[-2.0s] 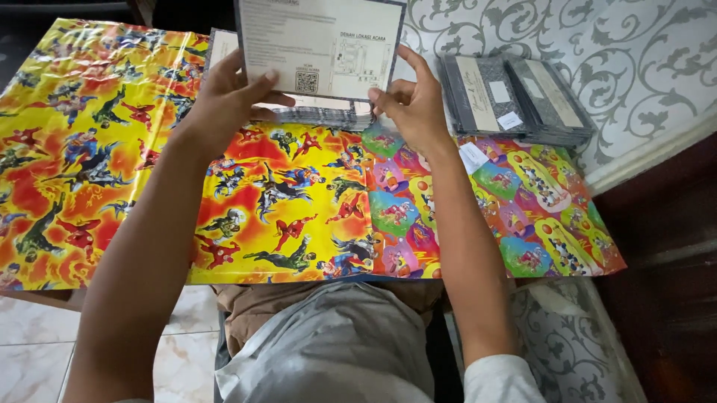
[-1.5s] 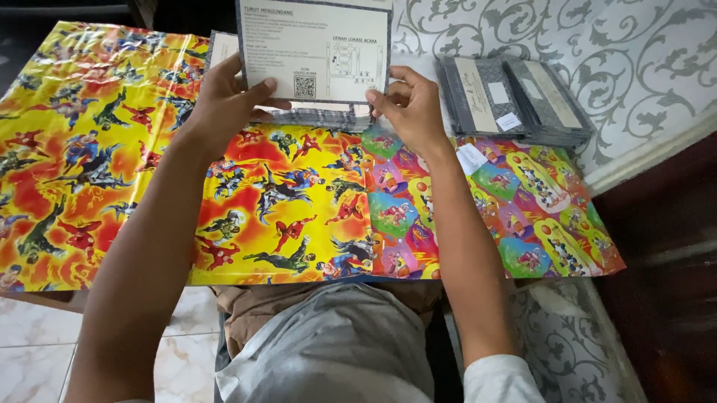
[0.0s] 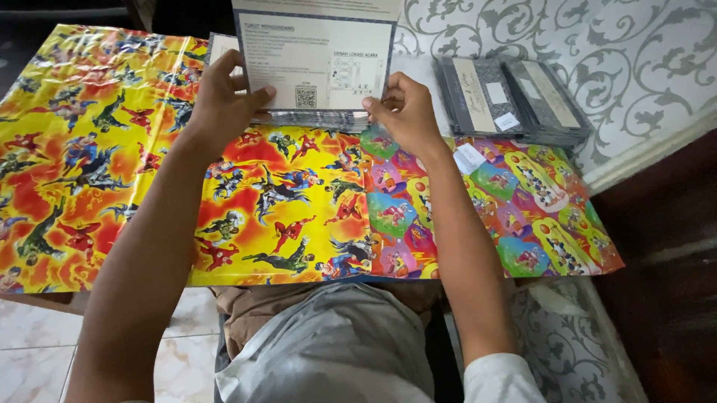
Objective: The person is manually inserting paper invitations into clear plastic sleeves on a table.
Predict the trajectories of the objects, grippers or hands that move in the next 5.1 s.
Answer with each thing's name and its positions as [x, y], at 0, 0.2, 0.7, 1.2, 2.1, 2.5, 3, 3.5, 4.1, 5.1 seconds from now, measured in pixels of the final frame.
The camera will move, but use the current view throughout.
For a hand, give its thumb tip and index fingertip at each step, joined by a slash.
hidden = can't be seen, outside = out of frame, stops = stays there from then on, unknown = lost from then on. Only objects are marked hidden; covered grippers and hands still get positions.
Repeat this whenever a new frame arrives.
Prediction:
grey and cream paper invitation: [316, 58] [314, 59] [314, 63] [321, 75] [318, 178] stops
left hand: [274, 91]/[261, 75] [276, 99]/[276, 71] [279, 98]/[277, 70] [282, 106]/[284, 80] [266, 202]/[272, 181] [272, 211]/[278, 182] [264, 223]/[279, 180] stops
right hand: [364, 101]/[378, 102] [364, 102]/[378, 103] [363, 104]/[377, 105] [365, 99]/[377, 77] [357, 170]/[380, 169] [273, 210]/[292, 196] [271, 215]/[288, 197] [309, 211]/[314, 189] [377, 212]/[381, 179] [308, 207]/[334, 179]

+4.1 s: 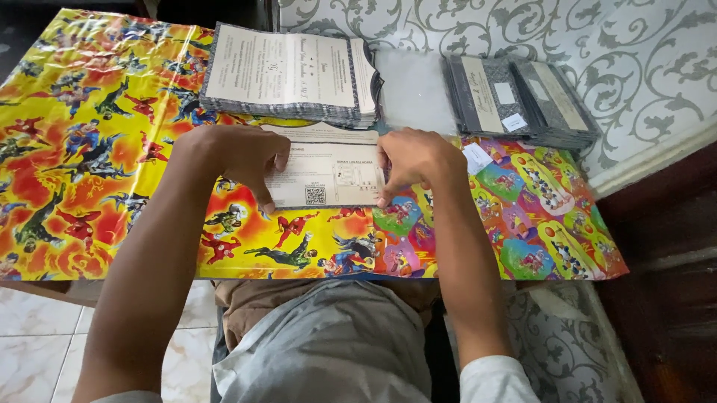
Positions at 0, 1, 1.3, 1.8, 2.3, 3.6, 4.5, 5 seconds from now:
left hand: [268, 218]/[280, 172] [267, 218]/[281, 173] [265, 218]/[284, 173] [259, 214]/[281, 169] [256, 217]/[281, 170] [259, 219]/[278, 172] [280, 185]/[284, 148] [277, 166]/[275, 131]
right hand: [382, 210]/[387, 176] [312, 202]/[339, 175] [283, 210]/[310, 188] [280, 207]/[308, 188] [272, 208]/[308, 193] [379, 203]/[387, 175] [367, 173]/[366, 125] [368, 171]/[366, 128]

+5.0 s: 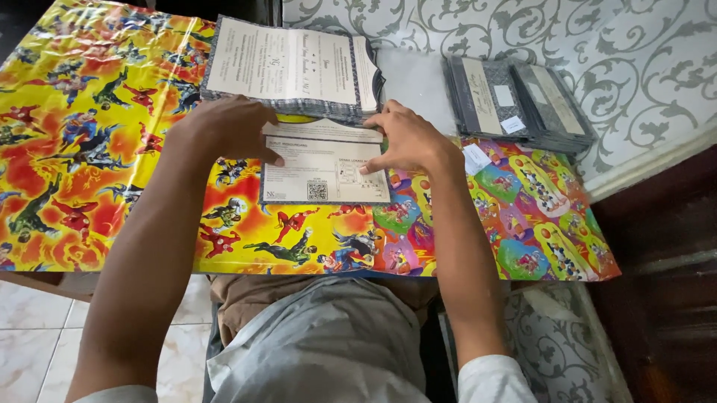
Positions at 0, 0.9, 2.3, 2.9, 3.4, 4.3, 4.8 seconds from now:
left hand: [277, 162]/[276, 127] [270, 145]/[275, 139] [264, 142]/[268, 133] stops
right hand: [368, 169]/[367, 126] [365, 171]/[368, 155] [262, 179]/[270, 143] [318, 191]/[327, 145] [364, 189]/[373, 155] [286, 163]/[292, 130] [271, 182]/[273, 147]

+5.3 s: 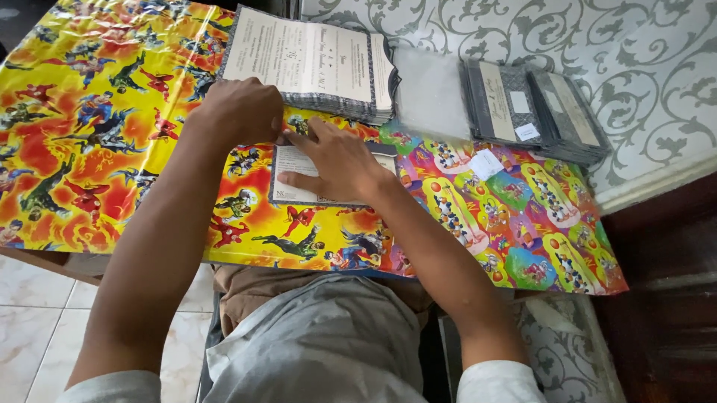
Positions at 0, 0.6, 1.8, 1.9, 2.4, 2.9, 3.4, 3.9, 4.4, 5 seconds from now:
grey and cream paper invitation: [335, 172] [335, 174] [335, 174] [336, 174] [344, 147] [343, 134] [339, 148] stops
left hand: [273, 134]/[276, 129] [277, 140]/[286, 129] [298, 139]/[303, 128] [301, 141]/[304, 127] [303, 106]/[310, 101] [294, 137]/[306, 132] [287, 164]/[304, 148] [281, 168]/[310, 142] [284, 175]/[310, 144] [278, 174]/[302, 147]
right hand: [281, 174]/[285, 137] [335, 171]/[348, 147] [387, 160]/[389, 158] [384, 161]/[388, 161] [399, 129]/[399, 123] [401, 160]/[396, 149] [374, 179]/[382, 180] [294, 166]/[300, 161] [289, 169]/[297, 163] [396, 191]/[406, 170]

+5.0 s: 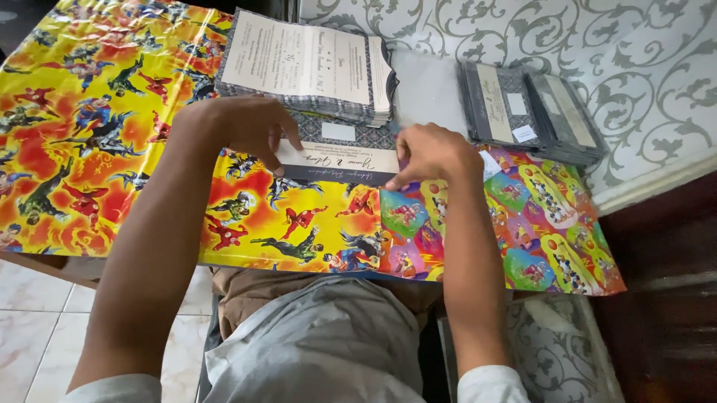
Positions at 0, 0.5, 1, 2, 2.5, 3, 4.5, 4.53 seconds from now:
left hand: [278, 176]/[302, 149] [271, 179]/[301, 152] [269, 182]/[307, 154] [270, 175]/[286, 131] [278, 190]/[284, 147] [269, 190]/[283, 150] [272, 188]/[277, 151] [272, 188]/[277, 152]
right hand: [396, 192]/[405, 171] [395, 188]/[406, 166] [283, 178]/[300, 168] [397, 203]/[402, 151] [279, 206]/[291, 113] [281, 198]/[290, 114] [315, 146]/[296, 110] [313, 147]/[295, 112]

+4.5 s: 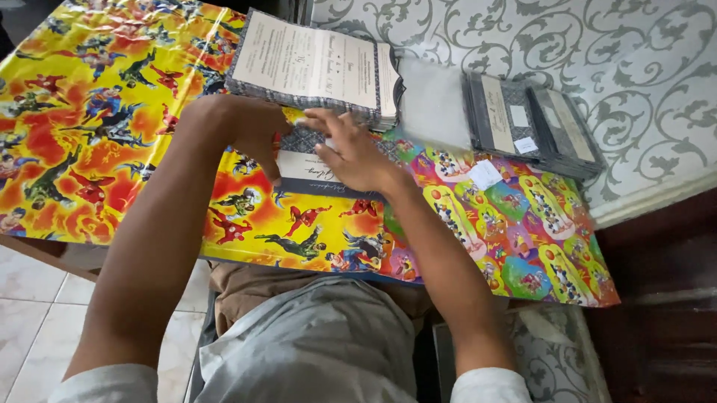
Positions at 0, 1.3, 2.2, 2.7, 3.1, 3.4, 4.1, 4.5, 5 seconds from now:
grey and cream paper invitation: [338, 163] [340, 163] [338, 164] [339, 162] [340, 166] [336, 165] [329, 104] [334, 92] [312, 119]
left hand: [278, 186]/[284, 151] [280, 184]/[283, 147] [274, 186]/[289, 149] [271, 182]/[285, 144] [281, 177]/[288, 137] [325, 142]/[317, 100] [310, 75]/[301, 72] [310, 75]/[305, 64] [338, 142]/[335, 57]
right hand: [321, 147]/[304, 111] [411, 137]/[397, 146] [308, 157]/[296, 128] [364, 142]/[349, 133] [372, 175]/[374, 138] [369, 148]/[368, 126] [380, 122]/[386, 105] [384, 99]/[402, 75] [366, 90]/[373, 79]

